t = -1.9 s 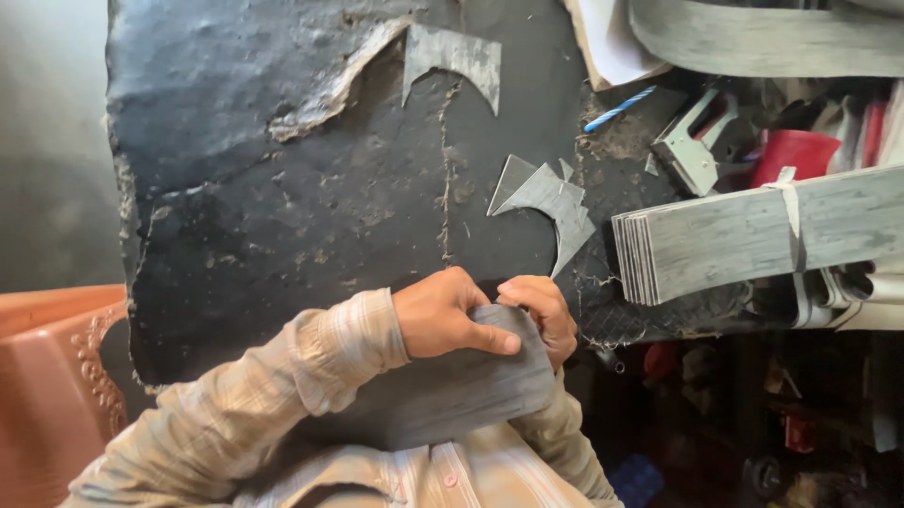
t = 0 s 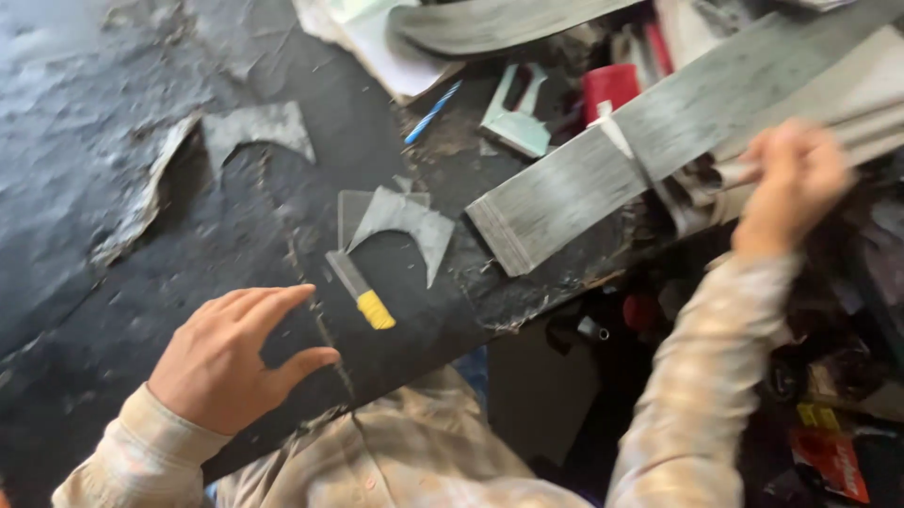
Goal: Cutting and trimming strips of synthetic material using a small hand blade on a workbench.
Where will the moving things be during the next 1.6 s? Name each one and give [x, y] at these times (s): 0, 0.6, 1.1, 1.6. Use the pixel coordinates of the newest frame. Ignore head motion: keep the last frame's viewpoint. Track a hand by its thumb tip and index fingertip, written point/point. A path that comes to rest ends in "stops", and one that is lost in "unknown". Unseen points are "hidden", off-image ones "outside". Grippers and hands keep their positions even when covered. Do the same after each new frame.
long gray square-ended strip: [685, 113] [719, 91] [579, 77] [421, 61]
left hand: [332, 356]/[307, 286] [391, 368]/[375, 310] [331, 371]/[305, 319] [238, 450]/outside
right hand: [788, 127]/[779, 133] [807, 35]/[847, 44] unknown

